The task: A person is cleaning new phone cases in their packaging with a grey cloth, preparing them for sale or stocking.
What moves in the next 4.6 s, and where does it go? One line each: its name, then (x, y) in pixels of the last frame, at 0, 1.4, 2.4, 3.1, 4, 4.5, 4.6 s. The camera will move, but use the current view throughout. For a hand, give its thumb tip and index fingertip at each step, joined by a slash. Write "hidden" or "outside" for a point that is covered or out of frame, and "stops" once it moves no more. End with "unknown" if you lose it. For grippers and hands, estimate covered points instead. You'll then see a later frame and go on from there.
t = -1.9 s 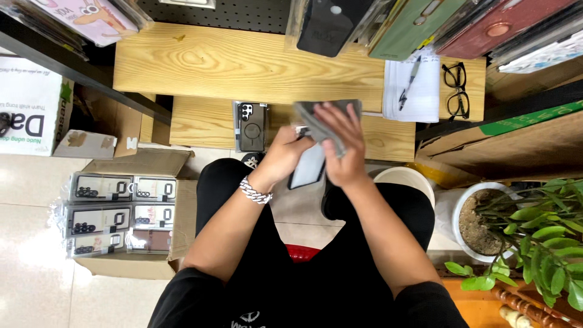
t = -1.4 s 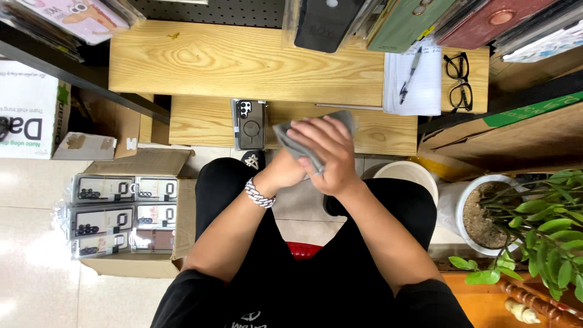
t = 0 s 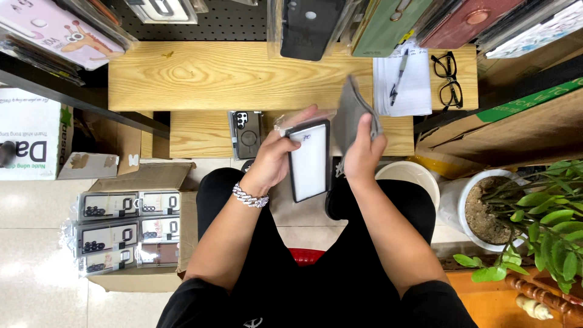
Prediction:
grey cleaning cloth: (352, 115) (330, 131) (314, 135) (318, 132) (322, 138) (334, 115) (336, 114)
smoky phone case in clear plastic bag: (309, 160) (306, 171) (304, 177) (307, 180) (304, 160) (315, 155) (315, 155)
left hand: (299, 146)/(313, 108) (307, 155)/(307, 111) (300, 164)/(308, 144) (297, 166)/(310, 122) (294, 142)/(291, 98) (319, 158)/(314, 107) (316, 155)/(316, 108)
right hand: (365, 126)/(362, 129) (336, 146)/(321, 124) (315, 166)/(293, 141) (321, 167)/(298, 146) (326, 149)/(316, 117) (340, 110)/(343, 111) (343, 109)/(353, 118)

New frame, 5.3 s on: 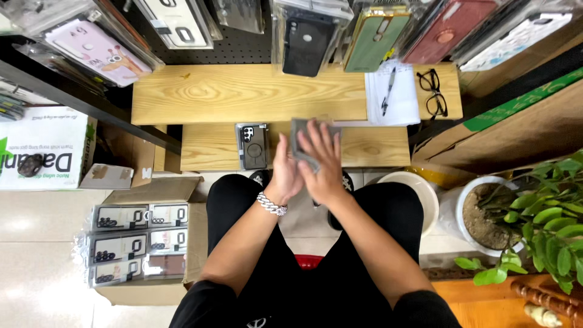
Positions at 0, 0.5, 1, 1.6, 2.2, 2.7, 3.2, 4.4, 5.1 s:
grey cleaning cloth: (312, 141) (351, 129) (326, 136) (317, 127) (354, 132) (303, 145) (323, 125) (296, 166) (351, 114)
smoky phone case in clear plastic bag: (318, 162) (321, 169) (308, 177) (311, 179) (304, 155) (294, 149) (310, 168) (292, 126) (327, 161)
left hand: (280, 131)/(314, 121) (320, 161)/(331, 129) (299, 158)/(308, 142) (315, 159)/(323, 137) (294, 133)/(303, 106) (274, 114)/(292, 99) (297, 121)/(325, 127) (271, 117)/(294, 112) (325, 174)/(326, 135)
right hand: (300, 157)/(298, 131) (363, 117)/(357, 127) (328, 142)/(322, 120) (321, 151)/(302, 127) (373, 127)/(359, 123) (288, 174)/(282, 145) (310, 143)/(313, 113) (283, 199)/(272, 168) (362, 123)/(356, 99)

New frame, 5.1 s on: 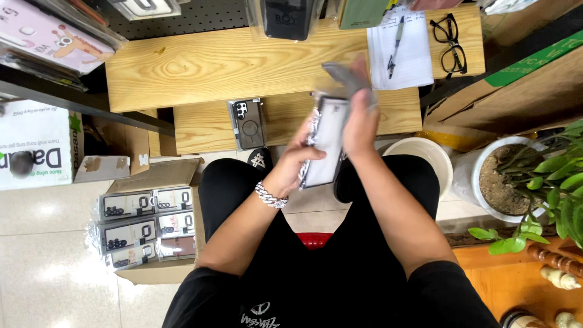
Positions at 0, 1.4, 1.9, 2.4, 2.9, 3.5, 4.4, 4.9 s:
grey cleaning cloth: (350, 82) (339, 131) (337, 120) (328, 131) (302, 138) (355, 97) (313, 129) (366, 96)
smoky phone case in clear plastic bag: (325, 139) (276, 97) (278, 100) (250, 92) (288, 91) (337, 154) (305, 164) (317, 143)
left hand: (323, 155)/(323, 109) (293, 111)/(282, 100) (297, 112)/(288, 101) (247, 90)/(243, 87) (259, 97)/(303, 101) (337, 138)/(347, 118) (315, 131)/(324, 141) (316, 127)/(326, 105)
right hand: (363, 93)/(355, 63) (332, 131)/(335, 106) (334, 126)/(339, 99) (344, 112)/(346, 118) (281, 180)/(269, 146) (350, 106)/(353, 67) (314, 167)/(295, 135) (399, 101)/(390, 86)

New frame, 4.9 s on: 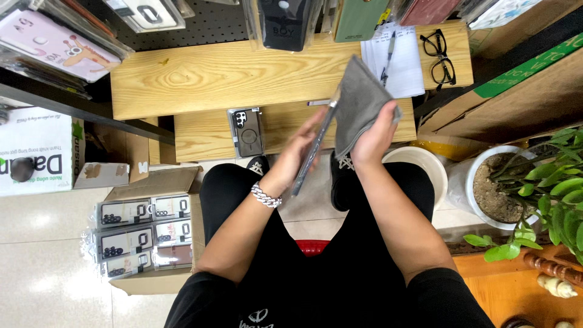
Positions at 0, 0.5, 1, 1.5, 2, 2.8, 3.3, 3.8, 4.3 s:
grey cleaning cloth: (361, 105) (369, 102) (366, 95) (370, 92) (366, 87) (475, 184) (454, 208) (411, 198) (301, 285)
smoky phone case in clear plastic bag: (314, 149) (306, 102) (300, 80) stops
smoky phone case in clear plastic bag: (248, 132) (248, 132) (248, 132) (248, 132) (242, 121) (296, 304) outside outside hidden
left hand: (313, 132)/(323, 112) (294, 111)/(287, 79) (303, 118)/(300, 80) (300, 143)/(294, 137) (263, 147)/(240, 130) (295, 187)/(305, 176) (296, 232)/(298, 221) (305, 250)/(302, 216) (281, 281)/(296, 244)
right hand: (392, 109)/(383, 95) (403, 82)/(384, 83) (400, 72)/(383, 73) (402, 71)/(393, 70) (398, 61)/(389, 63) (518, 184)/(490, 168) (492, 204)/(467, 195) (434, 226)/(444, 224) (279, 322)/(274, 284)

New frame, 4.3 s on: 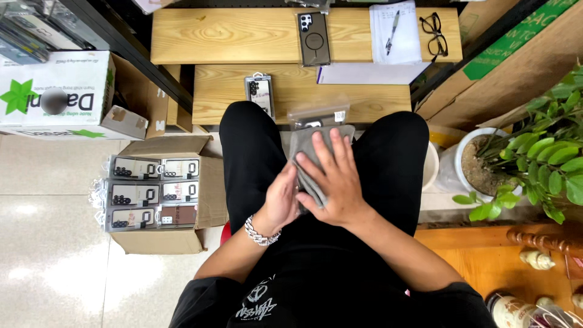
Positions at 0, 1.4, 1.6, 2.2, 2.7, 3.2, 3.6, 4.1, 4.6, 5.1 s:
grey cleaning cloth: (317, 159) (320, 167) (316, 177) (369, 150) (329, 157) (353, 169) (341, 146) (347, 181) (331, 152) (315, 192)
smoky phone case in clear plastic bag: (318, 150) (322, 146) (313, 138) (312, 149) (299, 154) (298, 144) (313, 160) (295, 142) (319, 185) (303, 144)
left hand: (297, 171)/(311, 147) (294, 169)/(306, 135) (290, 149)/(293, 118) (307, 166)/(301, 135) (296, 169)/(289, 143) (287, 152)/(278, 125) (304, 165)/(302, 135) (274, 142)/(274, 116) (304, 165)/(319, 146) (289, 146)/(291, 118)
right hand: (295, 196)/(295, 154) (299, 196)/(290, 166) (300, 207)/(287, 178) (365, 144)/(378, 125) (323, 174)/(326, 146) (363, 166)/(358, 162) (334, 164)/(338, 133) (349, 171)/(341, 164) (308, 194)/(299, 153) (303, 225)/(288, 197)

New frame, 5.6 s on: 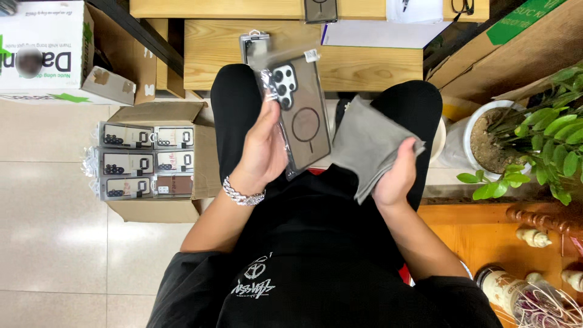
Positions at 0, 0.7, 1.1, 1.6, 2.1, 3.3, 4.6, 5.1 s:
grey cleaning cloth: (372, 146) (324, 156) (338, 177) (376, 145) (379, 133) (349, 157) (383, 126) (328, 136)
smoky phone case in clear plastic bag: (299, 114) (322, 126) (275, 89) (302, 127) (298, 130) (289, 127) (298, 128) (322, 140)
left hand: (274, 103)/(275, 78) (294, 121)/(317, 101) (257, 96)/(261, 75) (312, 148)/(303, 127) (308, 150)/(302, 136) (301, 147)/(296, 138) (303, 146)/(303, 124) (296, 139)/(318, 128)
right hand: (404, 144)/(394, 128) (302, 193)/(295, 156) (345, 182)/(326, 148) (384, 152)/(380, 133) (379, 148)/(372, 131) (348, 138)/(335, 139) (397, 125)/(380, 128) (302, 177)/(298, 135)

